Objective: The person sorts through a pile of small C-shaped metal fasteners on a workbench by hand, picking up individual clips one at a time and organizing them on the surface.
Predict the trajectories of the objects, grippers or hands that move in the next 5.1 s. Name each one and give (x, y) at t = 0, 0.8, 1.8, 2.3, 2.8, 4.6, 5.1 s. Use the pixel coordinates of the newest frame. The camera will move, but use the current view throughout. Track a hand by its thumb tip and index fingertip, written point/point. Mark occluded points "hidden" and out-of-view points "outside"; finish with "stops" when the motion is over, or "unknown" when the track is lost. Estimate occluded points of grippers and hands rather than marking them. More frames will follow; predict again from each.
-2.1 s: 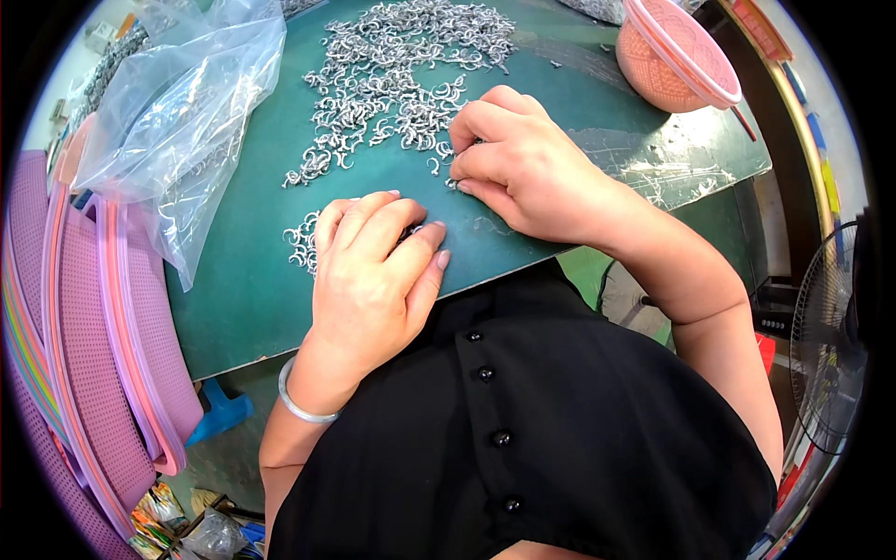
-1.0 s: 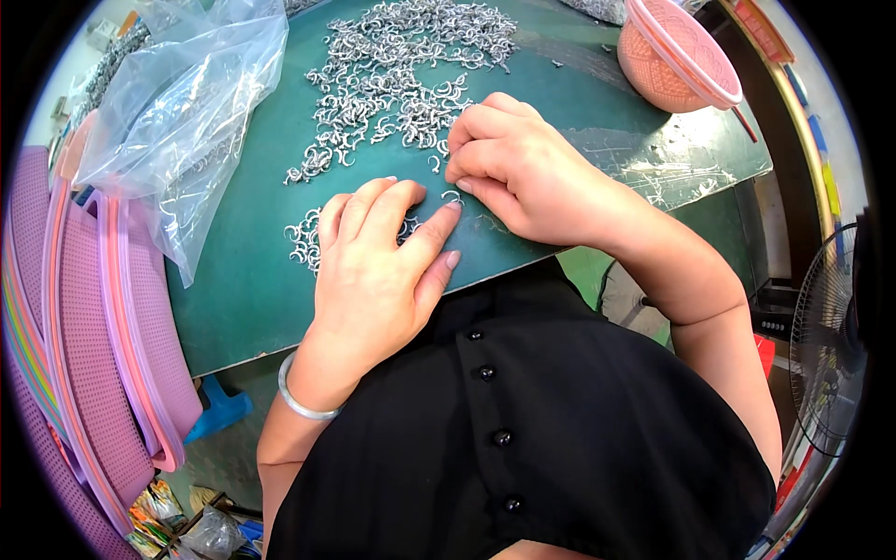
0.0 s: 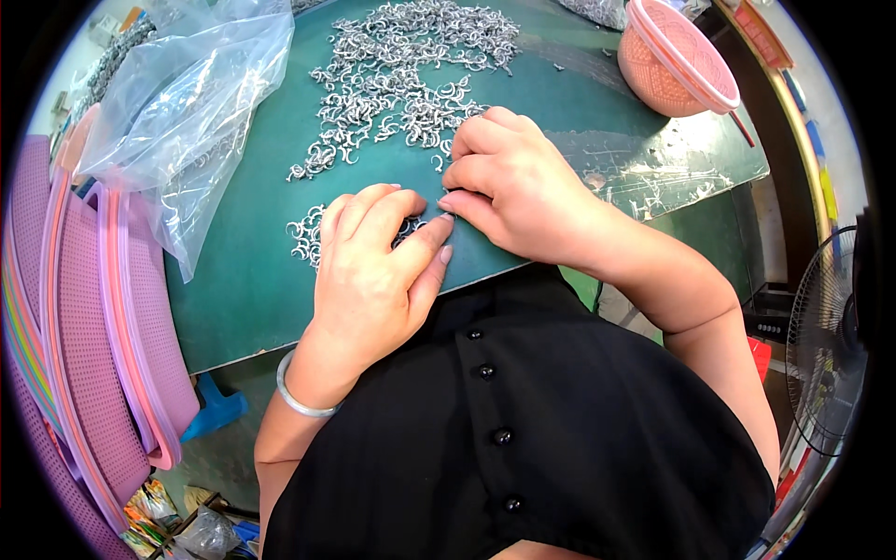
C-shaped metal clip: (444, 200) (465, 154) (488, 151) (477, 141) (460, 165) (457, 205) (457, 205)
right hand: (457, 196)/(455, 185) (467, 157)/(467, 149) (496, 149)/(459, 101) (487, 143)/(462, 97) (470, 169)/(450, 120) (471, 171)/(457, 158) (470, 178)/(468, 173)

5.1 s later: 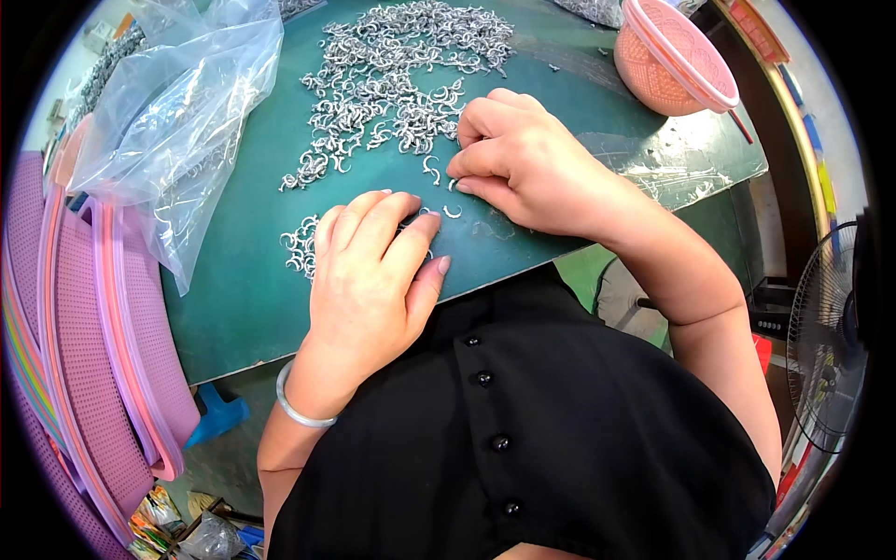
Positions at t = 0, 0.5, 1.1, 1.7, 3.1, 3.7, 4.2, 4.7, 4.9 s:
C-shaped metal clip: (452, 183) (458, 181) (477, 156) (705, 16) hidden hidden hidden hidden hidden
C-shaped metal clip: hidden hidden hidden hidden (479, 193) (483, 195) (702, 17) hidden hidden
right hand: (465, 184)/(463, 179) (472, 181)/(466, 180) (477, 148)/(468, 152) (712, 22)/(709, 8) (488, 193)/(484, 185) (495, 194)/(493, 186) (711, 29)/(711, 17) (448, 176)/(446, 168) (438, 179)/(438, 170)

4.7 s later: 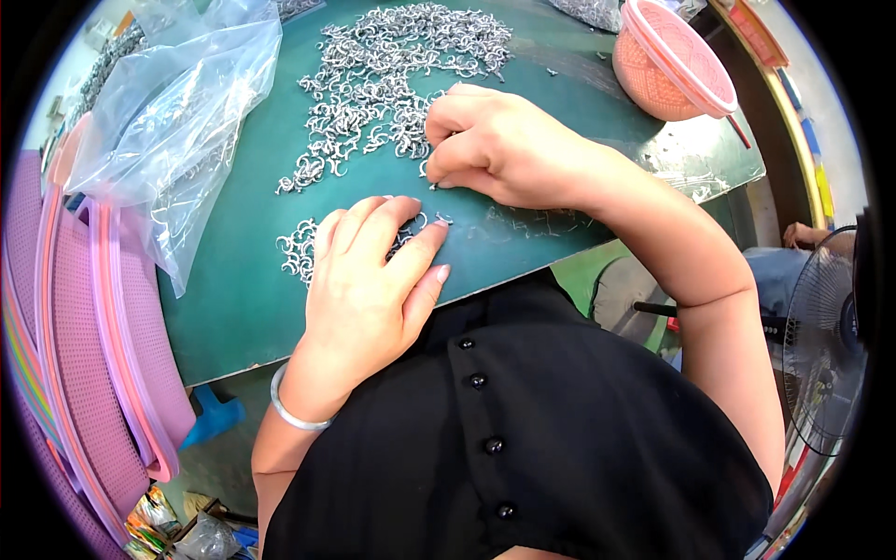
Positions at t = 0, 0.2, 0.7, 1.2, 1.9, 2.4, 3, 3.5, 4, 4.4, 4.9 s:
C-shaped metal clip: (444, 218) (444, 218) (444, 218) (444, 218) (444, 218) (444, 218) (444, 218) (444, 213) (458, 204) (484, 177) (497, 154)
C-shaped metal clip: (433, 185) (428, 186) (430, 184) (435, 179) (446, 203) stops
C-shaped metal clip: hidden hidden (419, 169) (419, 169) (428, 174) (440, 177) (440, 188) stops
right hand: (444, 181)/(442, 172) (434, 183)/(434, 175) (438, 181)/(438, 178) (442, 179)/(443, 177) (439, 176)/(441, 172) (453, 173)/(449, 173) (449, 178)/(448, 175) (458, 222)/(463, 213) (469, 195)/(468, 198) (483, 167)/(470, 183) (504, 140)/(487, 161)

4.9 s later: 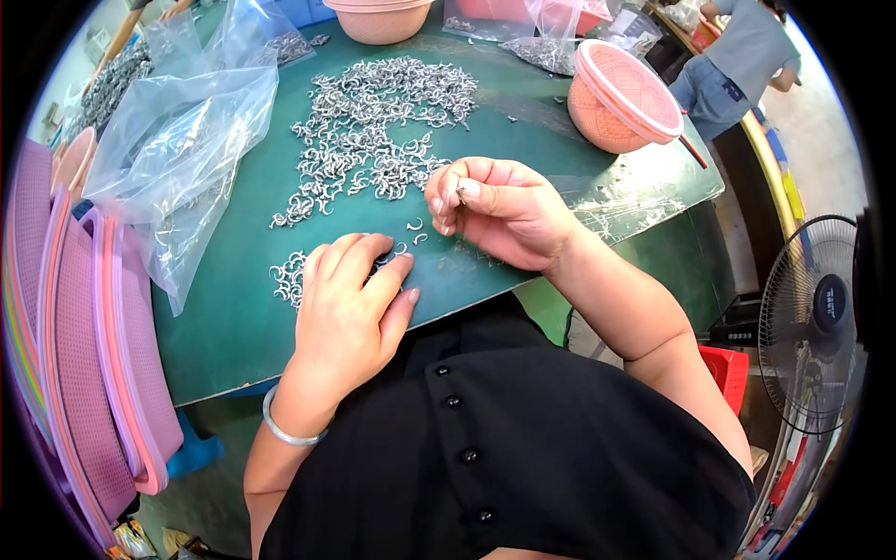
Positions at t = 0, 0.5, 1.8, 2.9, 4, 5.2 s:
right hand: (468, 181)/(454, 199) (469, 177)/(456, 198) (453, 175)/(440, 176) (454, 224)/(437, 209) (475, 211)/(467, 205) (468, 211)/(453, 201)

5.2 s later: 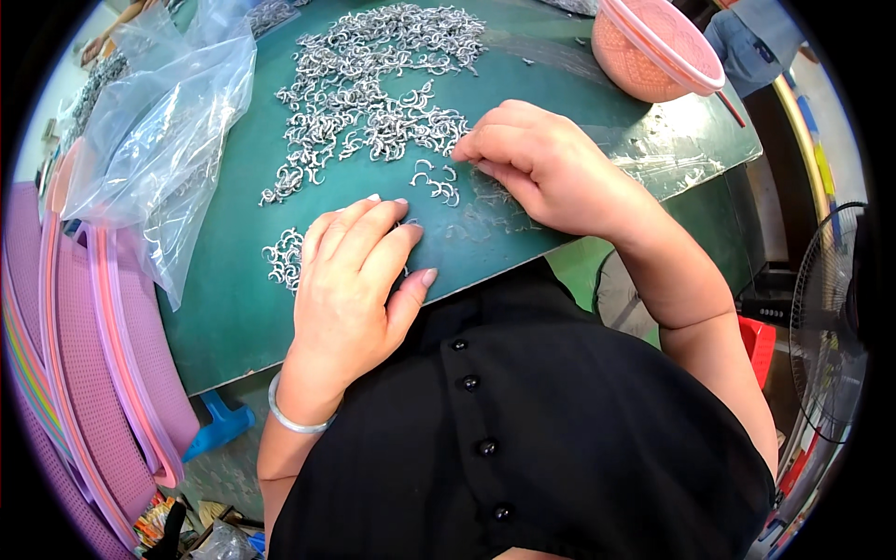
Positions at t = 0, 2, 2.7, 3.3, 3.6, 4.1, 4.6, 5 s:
C-shaped metal clip: hidden hidden (458, 176) (452, 167) (455, 161) (466, 147) (471, 147) (484, 142)
right hand: (480, 168)/(462, 158) (468, 198)/(462, 188) (466, 168)/(466, 158) (468, 161)/(463, 159) (464, 163)/(448, 152) (470, 145)/(431, 98) (478, 139)/(434, 95) (495, 135)/(441, 93)

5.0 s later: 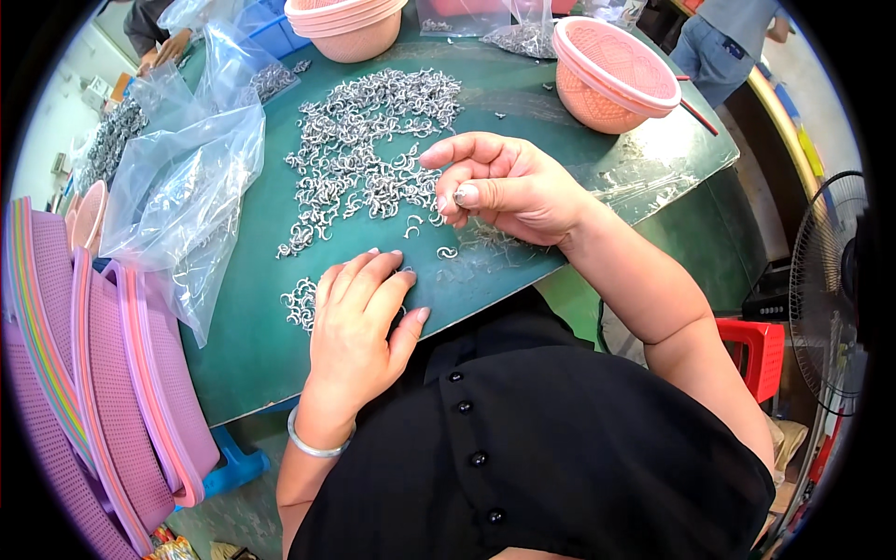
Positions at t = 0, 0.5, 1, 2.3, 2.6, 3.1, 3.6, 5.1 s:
C-shaped metal clip: (459, 196) (450, 196) (433, 209) (444, 250) hidden hidden hidden hidden
left hand: (413, 311)/(405, 279) (414, 312)/(404, 278) (416, 313)/(407, 277) (417, 312)/(411, 276) (417, 313)/(417, 269) (426, 319)/(431, 283) (415, 313)/(414, 273) (411, 313)/(405, 278)
right hand: (467, 189)/(421, 157) (459, 189)/(421, 155) (441, 206)/(419, 171) (469, 258)/(462, 250) (463, 258)/(450, 247) (459, 230)/(450, 223) (445, 253)/(439, 241) (442, 221)/(442, 224)

